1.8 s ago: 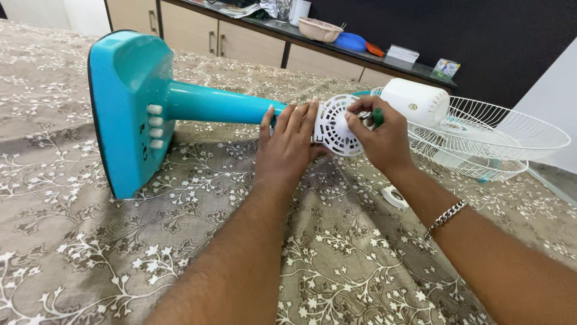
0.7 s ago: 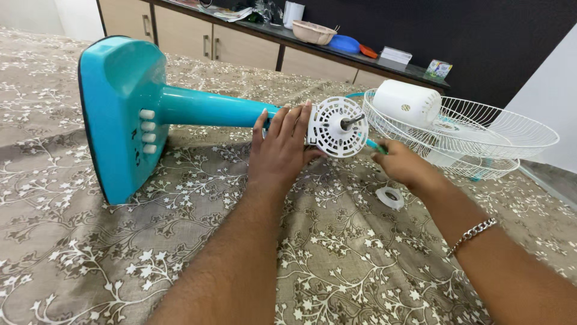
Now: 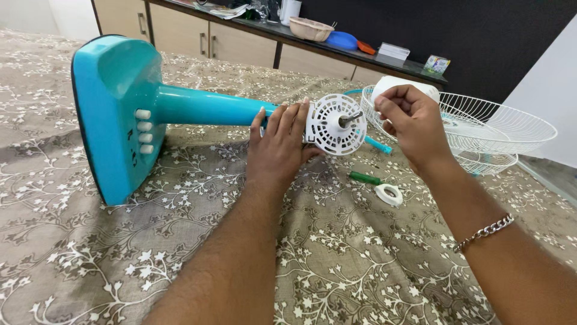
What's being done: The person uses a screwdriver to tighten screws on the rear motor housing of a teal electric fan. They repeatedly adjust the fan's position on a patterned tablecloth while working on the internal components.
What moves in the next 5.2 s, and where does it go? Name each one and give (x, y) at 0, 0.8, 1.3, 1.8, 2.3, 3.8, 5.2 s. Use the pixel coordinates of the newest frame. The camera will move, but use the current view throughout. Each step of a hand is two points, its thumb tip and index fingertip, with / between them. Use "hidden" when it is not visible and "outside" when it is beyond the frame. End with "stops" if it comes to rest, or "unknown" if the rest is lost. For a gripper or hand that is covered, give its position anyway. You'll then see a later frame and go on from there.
small metal screw: (375, 105) (326, 113) (319, 120) (323, 127) stops
right hand: (379, 102)/(379, 102) (331, 117)/(328, 110) (329, 127)/(323, 118) (327, 131)/(333, 123) (327, 133)/(334, 123) (327, 137)/(329, 127) (328, 138)/(329, 128)

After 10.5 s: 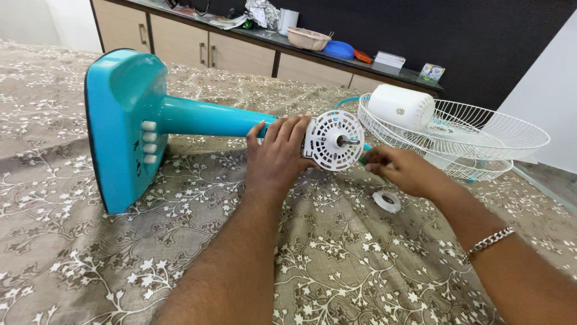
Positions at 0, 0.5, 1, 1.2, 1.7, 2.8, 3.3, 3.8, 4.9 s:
green-handled screwdriver: (365, 159) (404, 107) (358, 134) (360, 136) (356, 141) (350, 137) (350, 129) (346, 134) (340, 141)
right hand: (366, 168)/(361, 164) (405, 104)/(402, 101) (352, 135)/(365, 126) (350, 137)/(368, 128) (346, 144)/(364, 134) (352, 142)/(356, 117) (351, 134)/(360, 108) (339, 140)/(341, 116) (339, 145)/(337, 133)

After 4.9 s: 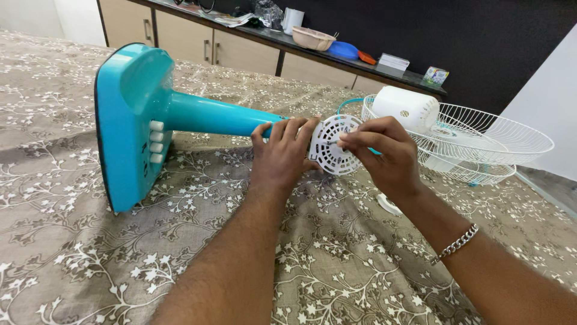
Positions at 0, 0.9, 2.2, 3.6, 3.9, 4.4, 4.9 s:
teal electric table fan: (202, 115) (201, 115) (202, 114) (205, 118) (202, 117) (203, 116) (224, 88)
green-handled screwdriver: (346, 142) (346, 138) hidden hidden (426, 97) (377, 153) (371, 169)
left hand: (320, 176)/(315, 118) (317, 175)/(314, 117) (318, 176)/(313, 121) (317, 185)/(315, 129) (313, 139)/(297, 128) (276, 112)/(240, 138) (271, 103)/(262, 106)
right hand: (344, 146)/(343, 134) (350, 147)/(347, 127) outside outside (418, 81)/(411, 82) (355, 168)/(357, 150) (342, 182)/(349, 169)

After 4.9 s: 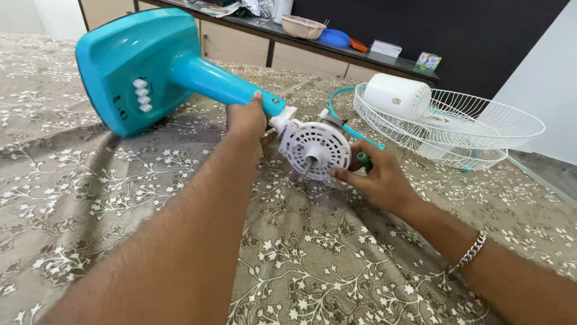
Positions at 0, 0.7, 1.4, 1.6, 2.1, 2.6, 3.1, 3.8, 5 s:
teal electric table fan: (207, 79) (230, 54) (187, 70) (186, 71) (218, 43) (215, 33) (184, 43) (206, 38) (170, 132)
green-handled screwdriver: (363, 160) (346, 162) (344, 156) (344, 157) (386, 138) (374, 128) (354, 132) (357, 140) (369, 143)
left hand: (258, 94)/(251, 97) (281, 74)/(270, 80) (254, 63)/(245, 82) (257, 76)/(239, 89) (281, 72)/(268, 71) (269, 66)/(259, 64) (233, 70)/(237, 62) (249, 72)/(244, 48) (253, 133)/(247, 134)
right hand: (334, 174)/(341, 160) (316, 168)/(325, 151) (326, 162)/(336, 149) (327, 165)/(337, 152) (360, 139)/(373, 129) (353, 130)/(372, 104) (339, 138)/(335, 130) (342, 155)/(335, 128) (359, 151)/(350, 139)

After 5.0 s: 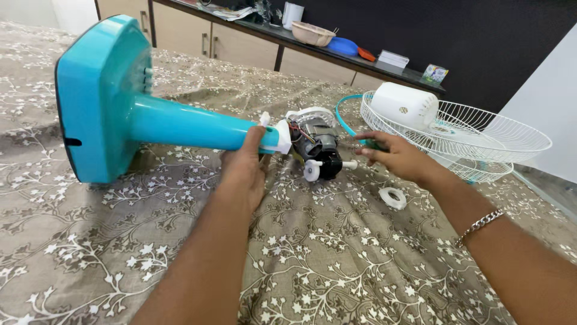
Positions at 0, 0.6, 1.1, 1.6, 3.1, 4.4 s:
green-handled screwdriver: (374, 144) (385, 160) hidden hidden (391, 165) (391, 165)
left hand: (262, 128)/(255, 129) (314, 171)/(305, 152) (324, 180)/(314, 148) (333, 163)/(323, 128) (332, 147)/(317, 125) (333, 146)/(315, 124)
right hand: (364, 152)/(355, 140) (373, 167)/(371, 160) (375, 167)/(374, 165) (372, 146)/(364, 140) (390, 156)/(384, 158) (365, 109)/(361, 104)

